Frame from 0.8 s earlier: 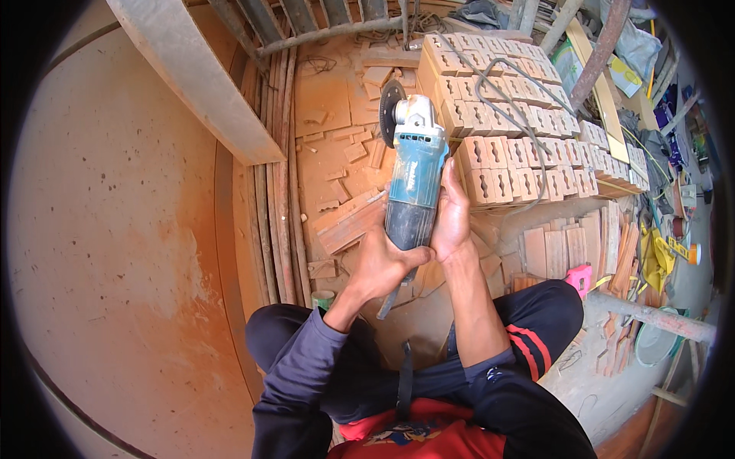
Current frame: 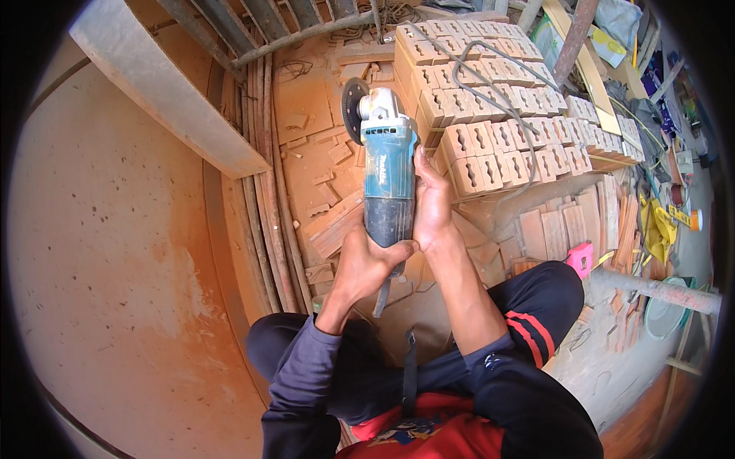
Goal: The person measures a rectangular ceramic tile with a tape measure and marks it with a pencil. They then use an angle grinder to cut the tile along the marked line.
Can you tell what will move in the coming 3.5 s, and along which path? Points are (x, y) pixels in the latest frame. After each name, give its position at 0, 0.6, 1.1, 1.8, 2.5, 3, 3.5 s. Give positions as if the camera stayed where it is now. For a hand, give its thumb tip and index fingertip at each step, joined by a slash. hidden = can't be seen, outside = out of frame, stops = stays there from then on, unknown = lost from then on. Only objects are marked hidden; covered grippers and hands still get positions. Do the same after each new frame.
teal angle grinder: (388, 166) (381, 174) (417, 178) (533, 157) (502, 102) (503, 113) (504, 113)
left hand: (414, 247)/(393, 211) (410, 253)/(395, 223) (428, 253)/(385, 220) (532, 259)/(500, 215) (541, 176)/(502, 140) (497, 215)/(479, 179) (468, 260)/(444, 231)
right hand: (427, 144)/(382, 155) (420, 148)/(377, 160) (391, 209)/(403, 199) (544, 169)/(518, 168) (494, 126)/(505, 114) (504, 141)/(523, 116) (502, 146)/(532, 116)

